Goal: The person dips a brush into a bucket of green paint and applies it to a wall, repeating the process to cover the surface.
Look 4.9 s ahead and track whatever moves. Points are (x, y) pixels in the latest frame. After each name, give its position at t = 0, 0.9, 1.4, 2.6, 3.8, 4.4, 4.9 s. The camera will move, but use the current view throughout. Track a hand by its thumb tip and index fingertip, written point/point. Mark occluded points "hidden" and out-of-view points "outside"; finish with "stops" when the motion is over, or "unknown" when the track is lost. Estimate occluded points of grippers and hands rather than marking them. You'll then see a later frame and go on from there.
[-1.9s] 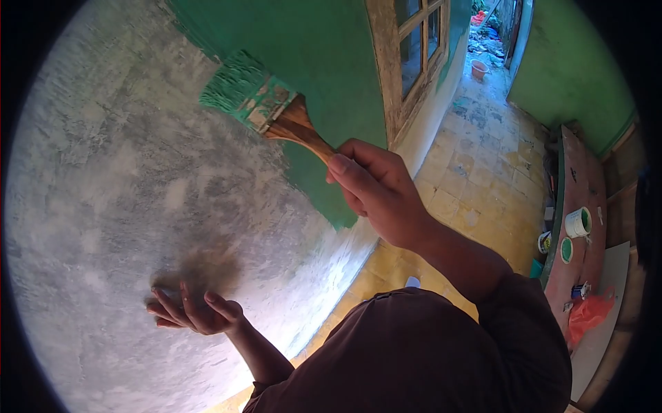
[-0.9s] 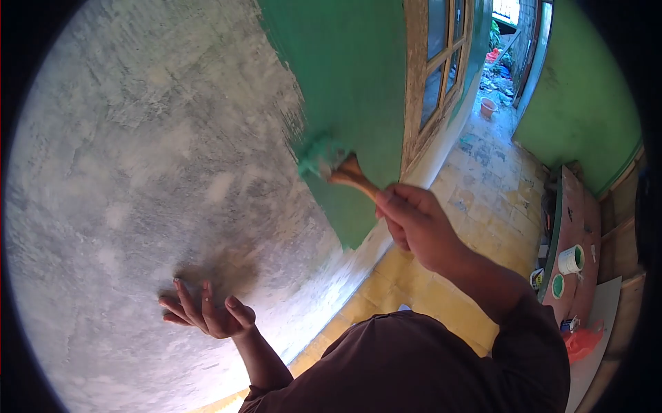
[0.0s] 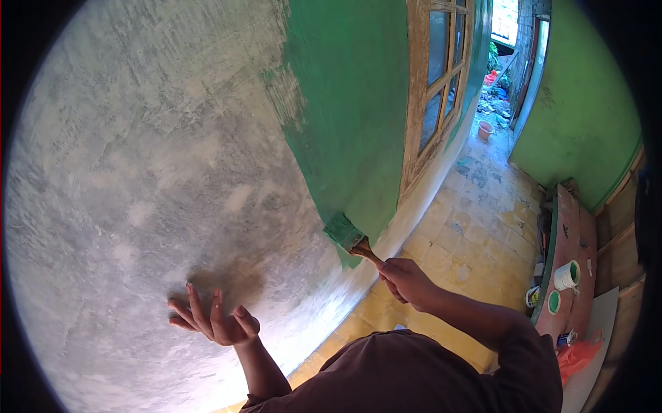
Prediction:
wooden-handled paintbrush: (359, 245) (323, 107) (359, 192) (372, 175) (351, 110) hidden hidden
left hand: (234, 308)/(214, 287) (235, 311)/(220, 294) (235, 314)/(220, 296) (236, 317)/(223, 298) (238, 319)/(227, 303) stops
right hand: (381, 262)/(385, 279) (366, 143)/(365, 174) (393, 205)/(402, 227) (412, 194)/(423, 222) (402, 135)/(418, 171) unknown

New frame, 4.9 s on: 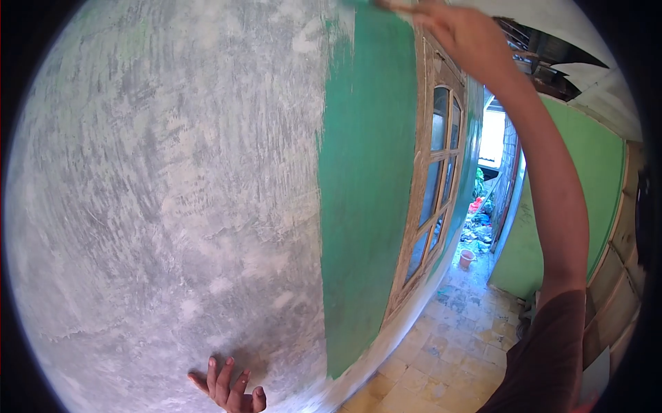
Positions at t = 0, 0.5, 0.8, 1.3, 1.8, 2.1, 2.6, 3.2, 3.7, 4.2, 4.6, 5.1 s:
wooden-handled paintbrush: (383, 4) (353, 169) (363, 4) (363, 61) (382, 34) outside (341, 143) (359, 109) (373, 85) (358, 111) (346, 134) (348, 352)
right hand: (417, 32)/(421, 21) (413, 167)/(409, 149) (412, 5)/outside (403, 95)/(416, 85) (420, 36)/(426, 33) outside (399, 159)/(412, 143) outside (414, 113)/(419, 99) outside (390, 178)/(391, 154) (378, 365)/(377, 354)

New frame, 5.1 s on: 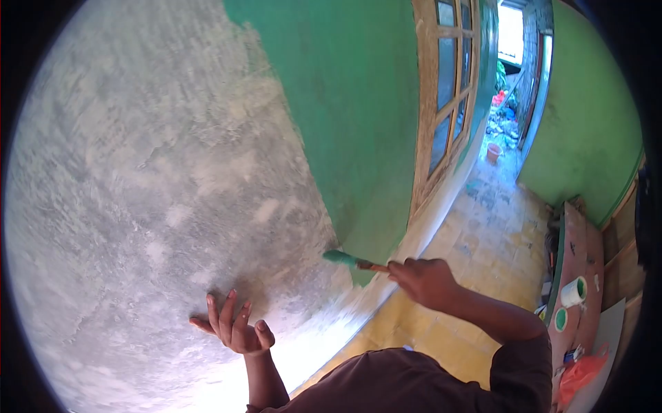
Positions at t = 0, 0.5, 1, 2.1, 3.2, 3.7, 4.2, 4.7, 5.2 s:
wooden-handled paintbrush: (363, 264) (352, 86) (378, 268) (381, 298) (392, 260) (392, 270) (401, 273) (413, 204) (401, 272)
left hand: (259, 320)/(250, 307) (259, 315)/(250, 300) (262, 306)/(245, 291) (265, 290)/(237, 276) (271, 277)/(239, 269) (267, 274)/(238, 269) (277, 274)/(250, 268) (270, 273)/(240, 267) (272, 273)/(242, 265)
right hand: (399, 279)/(396, 266) (389, 125)/(382, 132) (388, 287)/(384, 295) (387, 305)/(388, 316) (403, 272)/(401, 283) (403, 280)/(400, 289) (405, 278)/(405, 288) (429, 222)/(425, 236) (409, 279)/(409, 288)

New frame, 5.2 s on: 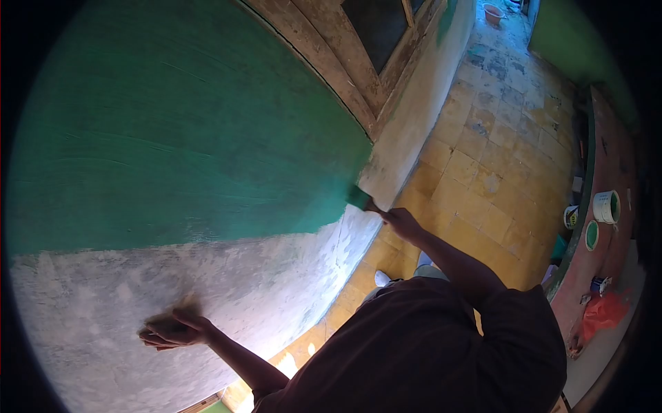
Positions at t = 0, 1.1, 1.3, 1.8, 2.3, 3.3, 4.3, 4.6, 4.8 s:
wooden-handled paintbrush: (369, 204) (331, 182) (364, 224) (214, 211) hidden hidden hidden hidden hidden
left hand: (173, 312)/(146, 322) (167, 318)/(144, 329) (167, 318)/(144, 329) (171, 332)/(152, 328) (178, 338)/(164, 327) (190, 353)/(183, 340) (190, 355)/(187, 343) (193, 347)/(186, 336) (190, 342)/(184, 332)
right hand: (380, 213)/(385, 222) (354, 200)/(362, 217) (378, 231)/(385, 245) (254, 223)/(277, 248) unknown

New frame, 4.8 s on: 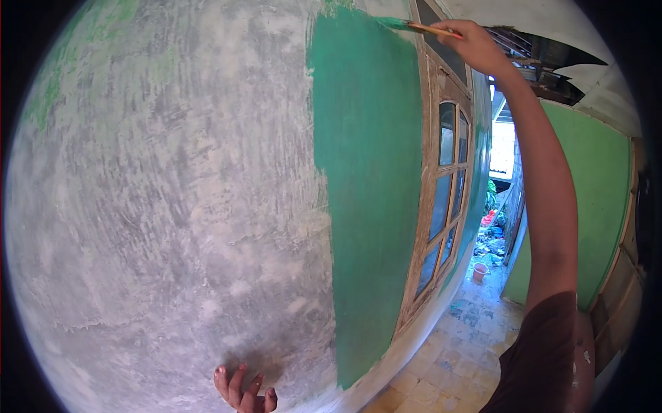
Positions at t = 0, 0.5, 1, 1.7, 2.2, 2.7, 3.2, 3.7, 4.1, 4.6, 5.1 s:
wooden-handled paintbrush: (415, 27) (409, 21) (385, 19) (343, 3) (360, 37) (351, 66) (356, 368) (420, 407) (502, 382) (553, 370) (567, 381)
left hand: (267, 388)/(255, 379) (267, 384)/(254, 375) (266, 386)/(255, 377) (264, 395)/(256, 385) (265, 400)/(258, 390) (266, 401)/(258, 390) (273, 391)/(266, 383) (349, 387)/(347, 384) (461, 336)/(461, 337) (521, 303)/(520, 304) (565, 304)/(565, 306)
right hand: (443, 38)/(436, 29) (436, 40)/(432, 29) (430, 42)/(420, 25) outside (405, 28)/(401, 35) (398, 87)/(385, 68) (368, 388)/(365, 375) outside/(430, 412) (503, 395)/(502, 394) (552, 381)/(551, 381) (564, 388)/(564, 388)

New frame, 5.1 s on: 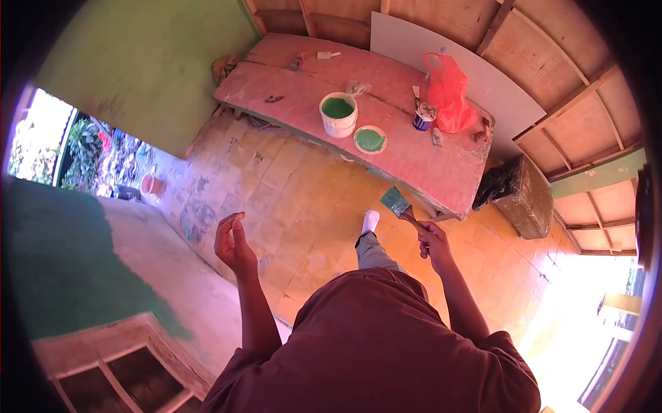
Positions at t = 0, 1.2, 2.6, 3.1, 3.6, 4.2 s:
wooden-handled paintbrush: (405, 213) (335, 85) (333, 103) (331, 100) (326, 100) (350, 110)
left hand: (235, 221)/(238, 217) (305, 109)/(305, 112) (321, 106)/(322, 106) (321, 109)/(321, 109) (321, 108)/(323, 107) (322, 123)/(322, 124)
right hand: (421, 234)/(416, 225) (342, 85)/(343, 85) (338, 103)/(339, 104) (337, 99)/(338, 101) (329, 100)/(332, 102) (364, 110)/(362, 113)

